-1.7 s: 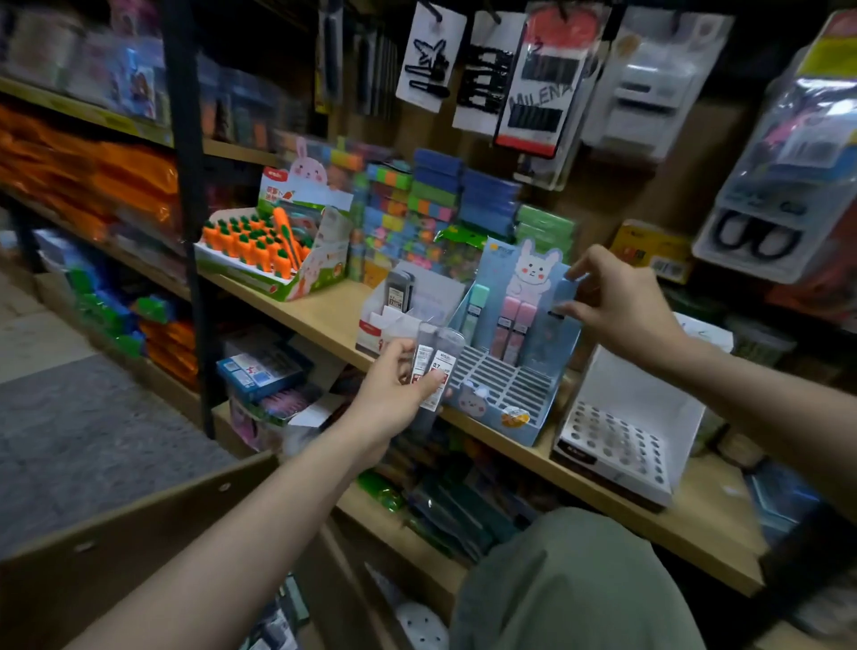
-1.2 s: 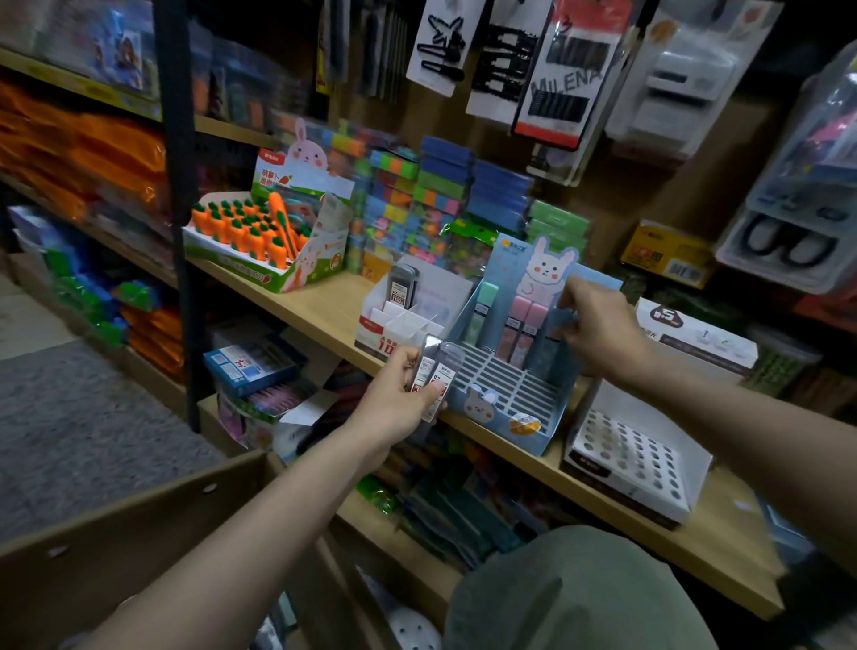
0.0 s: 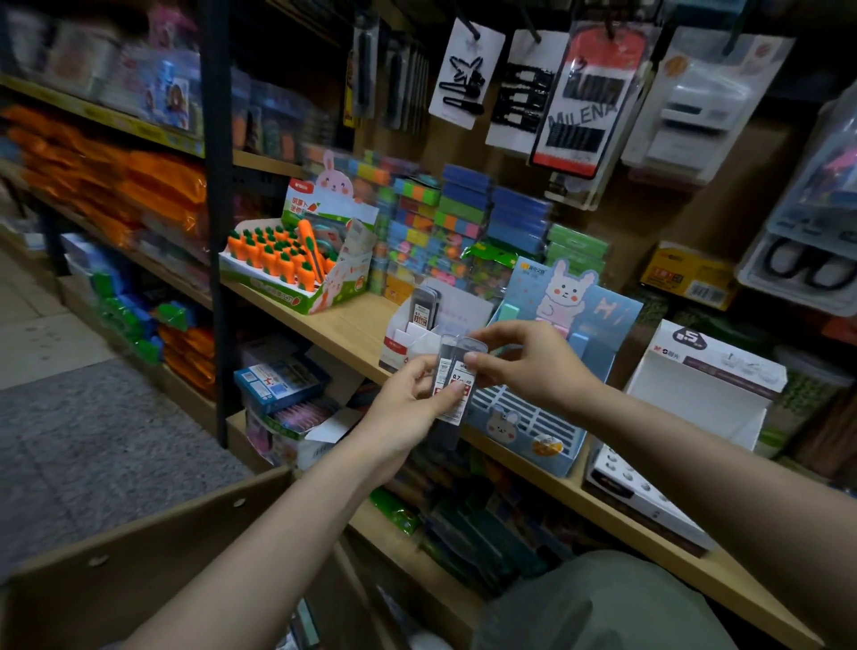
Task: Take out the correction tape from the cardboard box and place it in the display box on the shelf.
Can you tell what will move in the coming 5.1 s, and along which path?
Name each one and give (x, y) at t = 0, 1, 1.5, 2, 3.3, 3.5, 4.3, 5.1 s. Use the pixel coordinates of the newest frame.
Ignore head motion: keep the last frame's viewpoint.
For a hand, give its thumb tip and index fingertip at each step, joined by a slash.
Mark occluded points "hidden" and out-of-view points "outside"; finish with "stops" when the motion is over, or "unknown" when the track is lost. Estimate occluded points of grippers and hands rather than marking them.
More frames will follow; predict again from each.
grey case with white label: (459, 386) (447, 280) (432, 325) (434, 272) (421, 300) stops
grey case with white label: (443, 371) (426, 329) (417, 309) (385, 328) (415, 339) (440, 309) (448, 320) (408, 304)
left hand: (461, 384)/(461, 362) (415, 352)/(410, 321) (404, 305)/(409, 294) (380, 311)/(401, 325) (414, 321)/(435, 331) (418, 326)/(420, 322) (425, 365)/(426, 330) (397, 307)/(405, 304)
right hand: (465, 356)/(463, 340) (457, 251)/(460, 243) (443, 290)/(434, 281) (443, 239)/(445, 226) (422, 306)/(418, 298) (454, 273)/(453, 265) (454, 297)/(457, 289) (453, 310)/(451, 301)

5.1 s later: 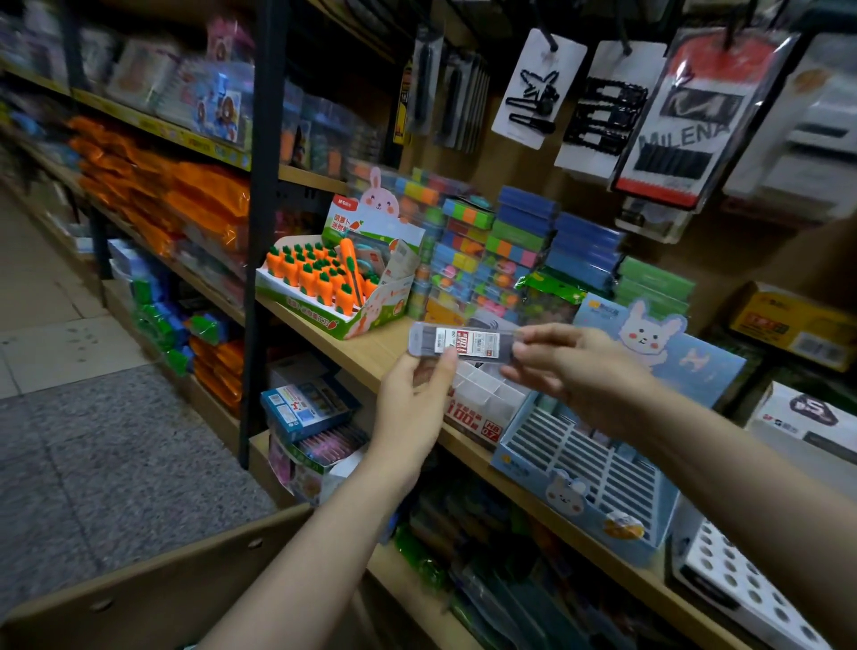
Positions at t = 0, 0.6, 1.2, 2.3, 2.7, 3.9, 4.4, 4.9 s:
grey case with white label: (462, 343) (482, 372) (521, 335) (480, 343) (529, 327) (456, 365) (516, 323) (506, 345)
left hand: (451, 347)/(459, 342) (465, 354)/(477, 344) (474, 395)/(475, 366) (445, 322)/(475, 323) (453, 385)/(455, 362) (446, 357)/(465, 358) (471, 388)/(470, 356) (483, 411)/(480, 371)
right hand: (516, 354)/(512, 342) (450, 334)/(438, 307) (531, 303)/(536, 293) (494, 377)/(485, 342) (541, 310)/(548, 296) (487, 376)/(499, 372) (521, 288)/(528, 273) (510, 318)/(518, 308)

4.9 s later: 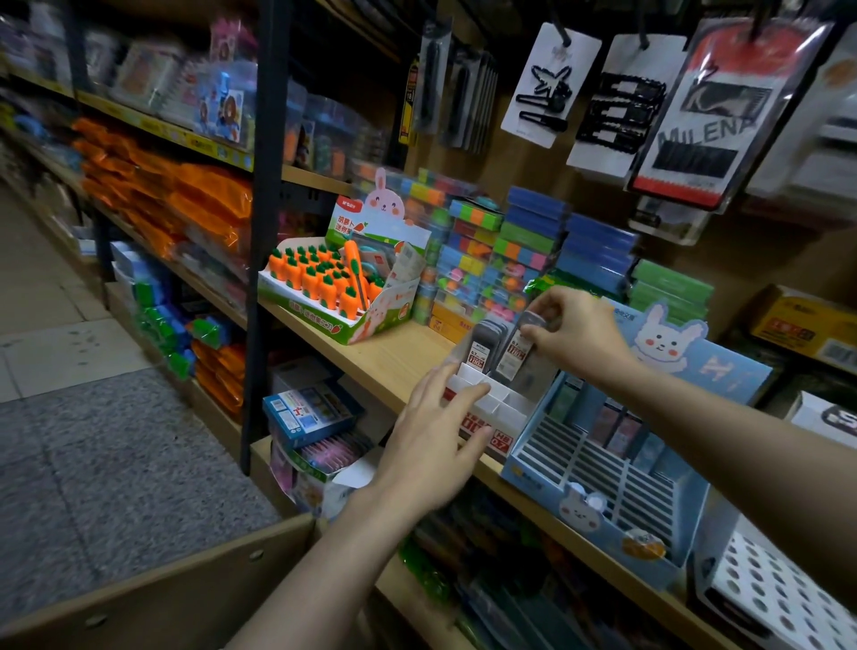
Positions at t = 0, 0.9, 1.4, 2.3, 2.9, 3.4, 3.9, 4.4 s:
grey case with white label: hidden hidden hidden outside outside outside outside (235, 611)
left hand: (494, 421)/(490, 378) (474, 440)/(484, 400) outside outside outside outside outside (239, 649)/(238, 579)
right hand: (521, 323)/(529, 312) (512, 348)/(513, 342) outside outside outside outside outside (277, 648)/(302, 590)

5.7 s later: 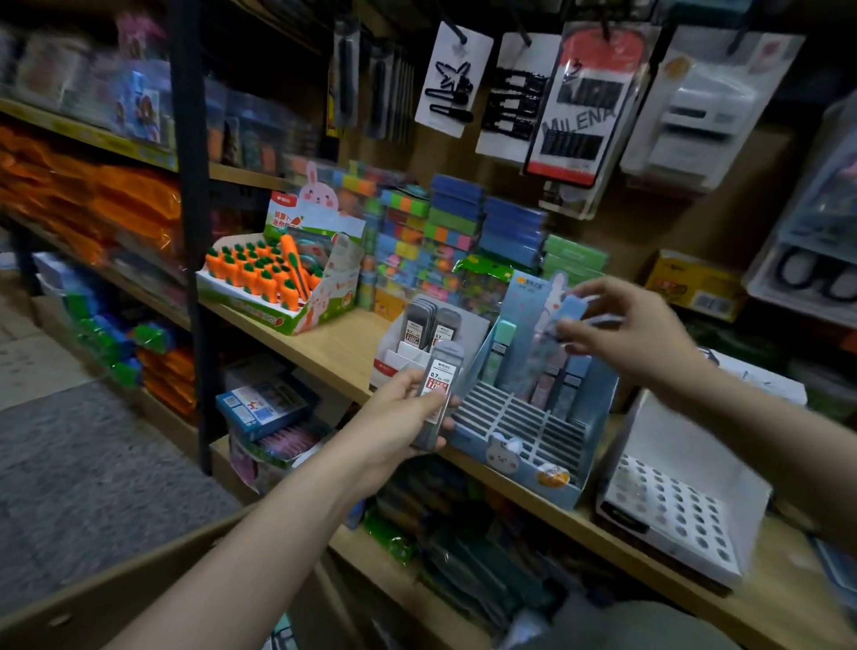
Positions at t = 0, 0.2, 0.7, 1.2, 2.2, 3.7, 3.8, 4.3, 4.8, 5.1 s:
grey case with white label: (437, 389) (439, 385) (461, 420) (458, 415) (466, 330) hidden hidden hidden hidden hidden
slim blue case: (552, 343) (593, 343) (588, 389) (588, 391) (580, 398) hidden hidden hidden hidden hidden
left hand: (444, 384)/(450, 374) (444, 382)/(450, 370) (461, 419)/(468, 401) (458, 415)/(463, 398) (429, 374)/(428, 339) outside outside outside outside outside
right hand: (553, 328)/(562, 303) (594, 318)/(607, 302) (590, 356)/(594, 339) (594, 367)/(600, 350) (483, 300)/(480, 291) (287, 642)/outside outside outside outside outside

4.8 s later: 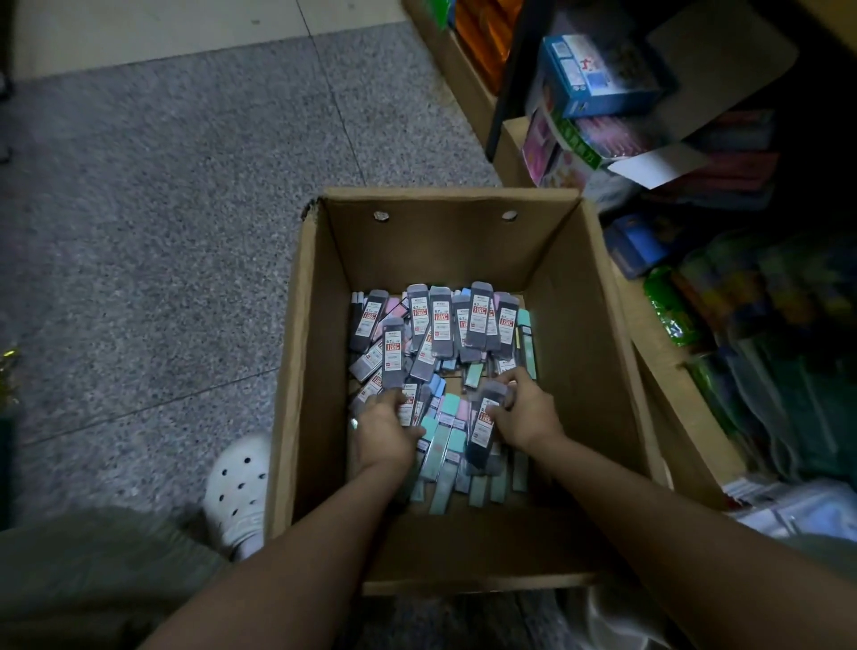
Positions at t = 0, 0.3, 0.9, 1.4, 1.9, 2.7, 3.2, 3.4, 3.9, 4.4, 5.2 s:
grey case with white label: (485, 423) (493, 427) (508, 404) (487, 382) (427, 372) (424, 378) (426, 377) (423, 378) (424, 378) (554, 225) hidden
grey case with white label: (407, 405) (407, 405) (431, 371) (457, 355) (413, 369) (409, 374) (412, 373) (408, 374) (405, 374) (517, 211) hidden
slim mint green case: hidden hidden hidden hidden hidden (468, 430) (464, 424) (460, 418) (457, 426) (629, 305) hidden
slim mint green case: (441, 437) (441, 437) (441, 437) (441, 437) (441, 437) (441, 437) (441, 437) (447, 437) (450, 418) (616, 315) hidden
left hand: (420, 425)/(402, 394) (423, 444)/(404, 411) (430, 372)/(437, 378) (448, 374)/(455, 362) (425, 391)/(417, 373) (421, 396)/(420, 381) (424, 395)/(422, 381) (423, 398)/(424, 384) (423, 402)/(419, 386) (536, 238)/(553, 249) unknown
right hand: (489, 408)/(494, 386) (501, 406)/(507, 384) (513, 385)/(513, 360) (495, 360)/(499, 332) (456, 456)/(468, 414) (454, 436)/(470, 383) (457, 424)/(478, 382) (437, 437)/(461, 389) (453, 417)/(476, 392) (605, 298)/(651, 269) unknown

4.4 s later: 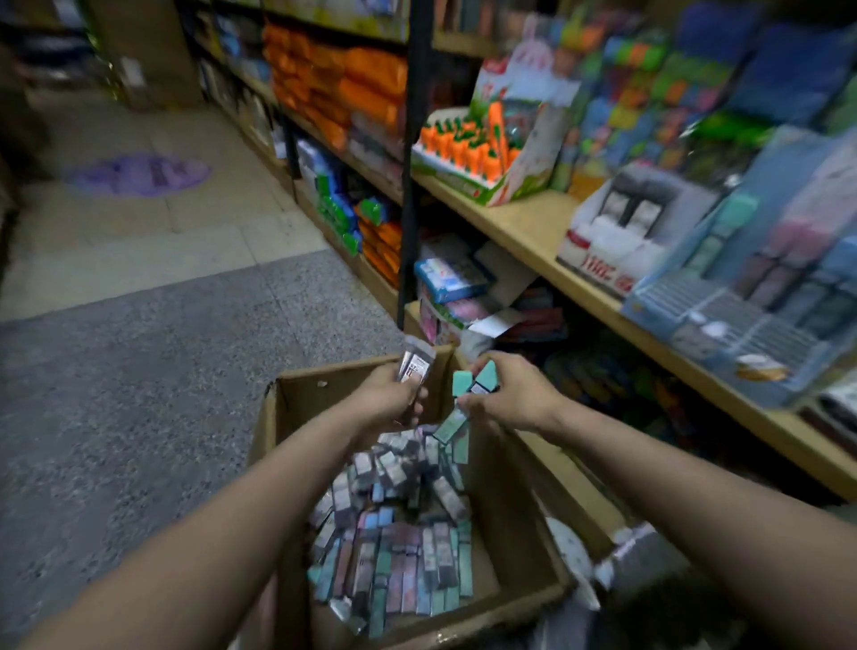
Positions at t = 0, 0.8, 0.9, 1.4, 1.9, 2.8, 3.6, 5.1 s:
grey case with white label: (416, 369) (662, 269) (660, 264) (620, 268) (626, 264) (615, 255) (588, 247) (626, 253)
grey case with white label: (406, 363) hidden hidden hidden hidden hidden hidden (602, 246)
slim mint green case: (467, 402) (728, 290) (740, 286) (855, 245) (745, 235) (734, 249) hidden hidden
slim mint green case: (461, 409) (683, 313) (685, 304) (644, 298) (643, 293) (636, 284) (757, 216) hidden
left hand: (417, 376)/(427, 381) (683, 292)/(703, 262) (684, 287)/(700, 259) (645, 283)/(653, 272) (641, 280)/(652, 264) (636, 270)/(643, 256) (611, 255)/(619, 250) (628, 266)/(636, 246)
right hand: (456, 401)/(471, 381) (724, 286)/(742, 240) (740, 278)/(766, 231) outside (766, 202)/(775, 189) (768, 213)/(784, 211) (778, 172)/(798, 152) (650, 216)/(648, 202)

